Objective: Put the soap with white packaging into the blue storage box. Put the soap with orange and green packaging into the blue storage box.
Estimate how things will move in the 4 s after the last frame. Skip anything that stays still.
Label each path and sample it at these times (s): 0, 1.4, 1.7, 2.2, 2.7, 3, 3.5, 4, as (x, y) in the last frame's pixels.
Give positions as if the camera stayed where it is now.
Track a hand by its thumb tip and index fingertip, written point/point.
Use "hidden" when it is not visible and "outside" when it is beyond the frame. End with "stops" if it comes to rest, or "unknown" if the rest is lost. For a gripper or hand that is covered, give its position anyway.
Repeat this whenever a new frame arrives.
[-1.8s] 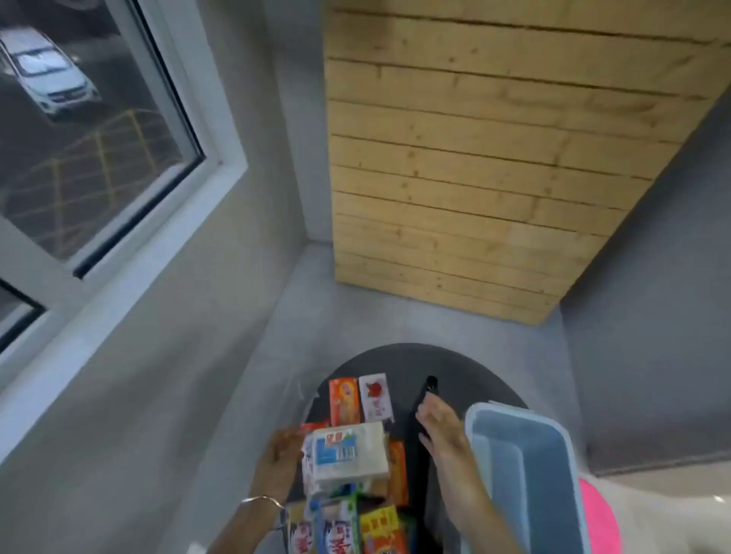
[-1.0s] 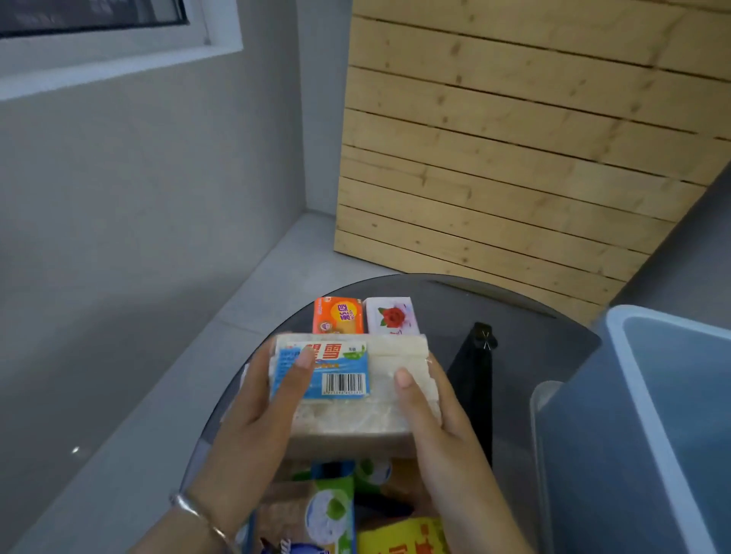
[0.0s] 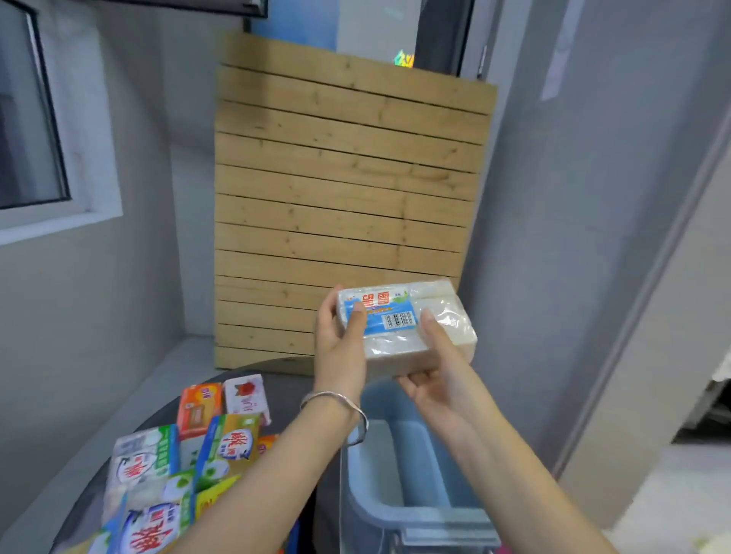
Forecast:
white soap pack with blue label: (405, 326) (393, 428) (394, 423) (398, 439) stops
orange Tide soap pack: (219, 498) (219, 498) (219, 498) (219, 498) (244, 548) (241, 553) (266, 505) (401, 393)
thick tan soap pack with green and blue wrapper: (152, 523) (152, 523) (152, 523) (152, 523) (164, 549) (172, 543) (197, 475) (319, 370)
left hand: (363, 305)/(349, 286) (366, 385)/(364, 371) (367, 385)/(365, 372) (293, 372)/(292, 361) (160, 541)/(164, 530) (163, 534)/(155, 506) (188, 472)/(181, 433) (325, 356)/(336, 359)
right hand: (414, 316)/(403, 312) (392, 411)/(394, 478) (386, 420)/(368, 468) (353, 359)/(348, 397) (216, 539)/(215, 551) (215, 538)/(223, 532) (258, 488)/(303, 430) (396, 367)/(383, 379)

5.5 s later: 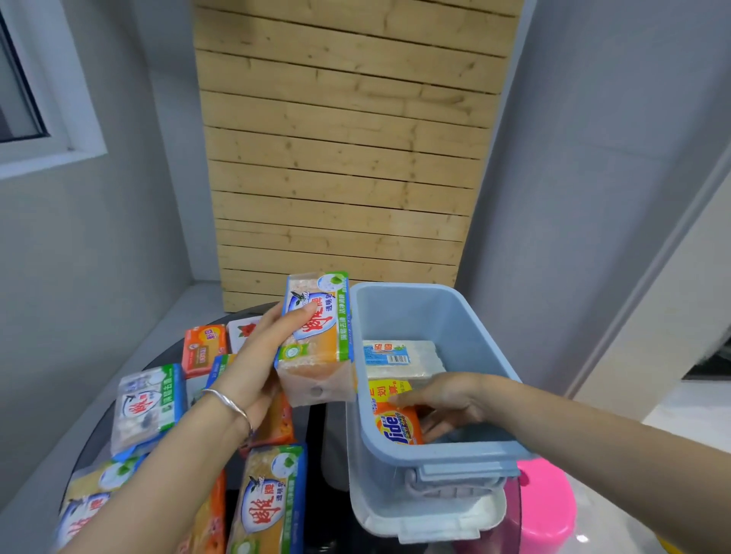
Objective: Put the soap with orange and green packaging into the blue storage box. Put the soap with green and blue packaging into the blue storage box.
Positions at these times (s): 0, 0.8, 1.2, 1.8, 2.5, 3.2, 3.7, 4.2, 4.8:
thick tan soap pack with green and blue wrapper: (316, 334) (456, 338) (456, 363) (455, 394) (452, 406) (444, 401) stops
left hand: (317, 310)/(319, 302) (452, 299)/(436, 320) (437, 334)/(426, 350) (441, 350)/(424, 367) (455, 435)/(442, 358) (402, 447)/(439, 364) (411, 427)/(432, 343) (259, 403)/(259, 345) (252, 496)/(244, 447)
right hand: (385, 400)/(387, 404) (474, 305)/(450, 330) (450, 388)/(443, 343) (456, 427)/(438, 354) (462, 353)/(468, 321) (466, 351)/(461, 337) (464, 350)/(462, 335) (285, 425)/(275, 385) (253, 491)/(260, 466)

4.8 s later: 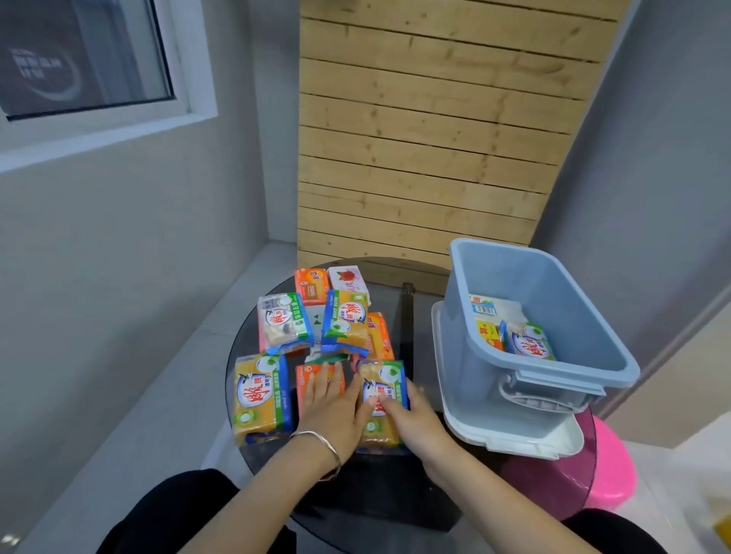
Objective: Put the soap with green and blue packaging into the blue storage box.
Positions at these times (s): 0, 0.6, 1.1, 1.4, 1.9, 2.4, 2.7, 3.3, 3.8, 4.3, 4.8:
yellow soap with green and blue wrapper: (380, 402) (382, 284) (410, 275) (430, 271) (508, 239) (483, 284) (481, 294) stops
yellow soap with green and blue wrapper: (347, 321) (347, 321) (354, 315) (357, 315) (387, 251) (417, 263) (426, 260) (525, 264) (524, 293) (524, 305) (518, 304)
left hand: (371, 394)/(358, 360) (335, 293)/(331, 286) (355, 318)/(331, 297) (373, 318)/(341, 292) (408, 240)/(391, 251) (435, 251)/(424, 256) (446, 248)/(434, 253) (535, 245)/(510, 231) (532, 279)/(519, 270) (534, 309)/(529, 265) (517, 348)/(512, 280)
right hand: (372, 390)/(375, 375) (390, 296)/(413, 258) (417, 283)/(430, 249) (437, 281)/(447, 252) (511, 238)/(519, 217) (480, 285)/(484, 266) (479, 290)/(481, 279) (564, 259)/(559, 258) (542, 280)/(547, 262) stops

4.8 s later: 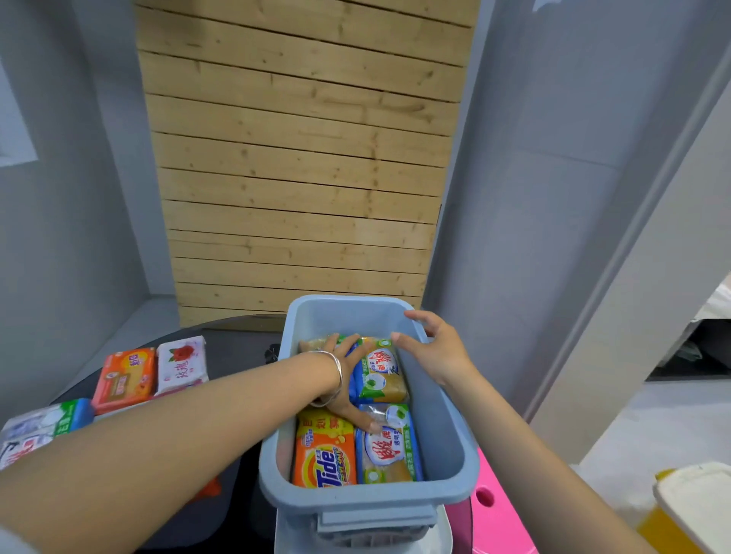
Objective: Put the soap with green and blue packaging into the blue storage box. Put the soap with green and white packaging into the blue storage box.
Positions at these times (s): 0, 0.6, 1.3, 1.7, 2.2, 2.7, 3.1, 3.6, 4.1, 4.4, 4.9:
yellow soap with green and blue wrapper: outside outside outside outside outside outside (158, 352) (221, 350) (278, 346) (356, 359) (395, 416)
soap with green and white wrapper: (43, 431) (43, 431) (43, 431) (37, 453) (25, 462) (89, 324) (345, 362) (325, 423) (321, 430) (324, 436) (324, 436)
left hand: (374, 427)/(373, 336) (257, 383)/(259, 326) outside outside outside outside (177, 314)/(188, 354) (223, 319)/(243, 349) (275, 325)/(289, 351) (359, 359)/(332, 305) (399, 417)/(371, 379)
right hand: (394, 333)/(404, 311) (326, 327)/(318, 305) outside outside/(84, 440) outside/(35, 468) (84, 328)/(82, 338) (336, 369)/(335, 361) (322, 427)/(333, 420) (327, 429)/(348, 428) (403, 320)/(403, 326) (414, 337)/(411, 343)

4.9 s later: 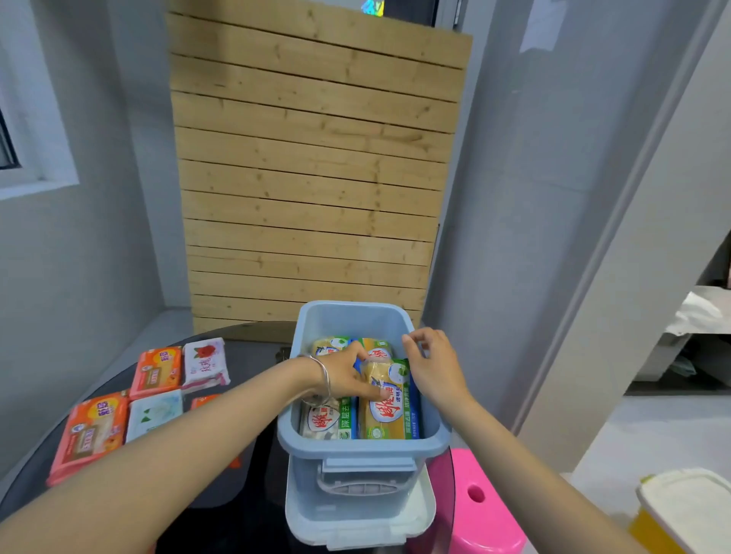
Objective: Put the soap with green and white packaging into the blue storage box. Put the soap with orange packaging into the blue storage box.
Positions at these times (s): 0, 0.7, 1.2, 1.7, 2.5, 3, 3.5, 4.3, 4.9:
orange wrapped soap bar: (124, 550) (124, 550) (124, 550) (124, 550) (121, 482) (126, 426) (123, 430) (235, 321) (289, 311)
orange wrapped soap bar: (215, 420) (215, 420) (215, 420) (215, 420) (215, 420) (208, 431) (193, 426) (345, 339) (330, 349)
left hand: (390, 398)/(368, 369) (338, 438)/(353, 380) (339, 435)/(354, 377) (183, 376)/(206, 341) (115, 481)/(127, 432) (108, 425)/(100, 396) (105, 429)/(100, 403) (219, 315)/(213, 296) (274, 306)/(269, 288)
right hand: (404, 333)/(403, 340) (380, 430)/(365, 376) (370, 425)/(361, 380) (227, 385)/(227, 352) (120, 487)/(117, 474) (173, 439)/(224, 430) (194, 420)/(216, 398) (345, 336)/(353, 329) (356, 321)/(355, 333)

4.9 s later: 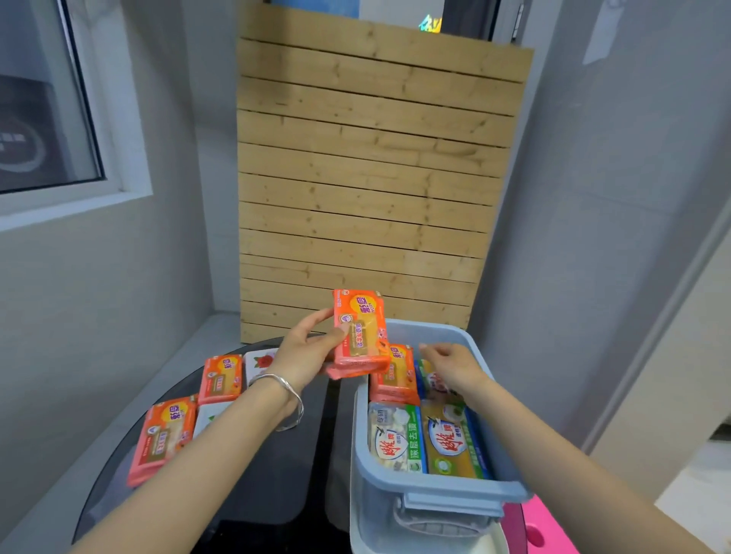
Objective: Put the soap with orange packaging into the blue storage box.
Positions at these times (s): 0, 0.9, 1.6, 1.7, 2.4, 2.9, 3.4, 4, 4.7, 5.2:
orange wrapped soap bar: (360, 331) (435, 360) (430, 373) (431, 373) (438, 373) stops
orange wrapped soap bar: (163, 437) (163, 437) (163, 437) (163, 437) (163, 437) (167, 437) (149, 421) (142, 377) (305, 361) (323, 377)
orange wrapped soap bar: (222, 378) (222, 378) (222, 378) (222, 378) (222, 378) (222, 378) (214, 376) (204, 355) (392, 354) (398, 425)
left hand: (347, 326)/(339, 306) (435, 357)/(419, 367) (426, 371)/(418, 344) (425, 370)/(417, 347) (256, 373)/(249, 357) (189, 424)/(152, 424) (167, 412)/(151, 419) (158, 370)/(144, 365) (326, 352)/(310, 338) (340, 363)/(325, 352)
right hand: (421, 343)/(417, 356) (447, 350)/(447, 365) (442, 389)/(441, 350) (443, 398)/(436, 357) (291, 366)/(291, 339) (205, 408)/(216, 398) (189, 381)/(220, 384) (183, 357)/(203, 350) (380, 338)/(389, 331) (390, 417)/(402, 381)

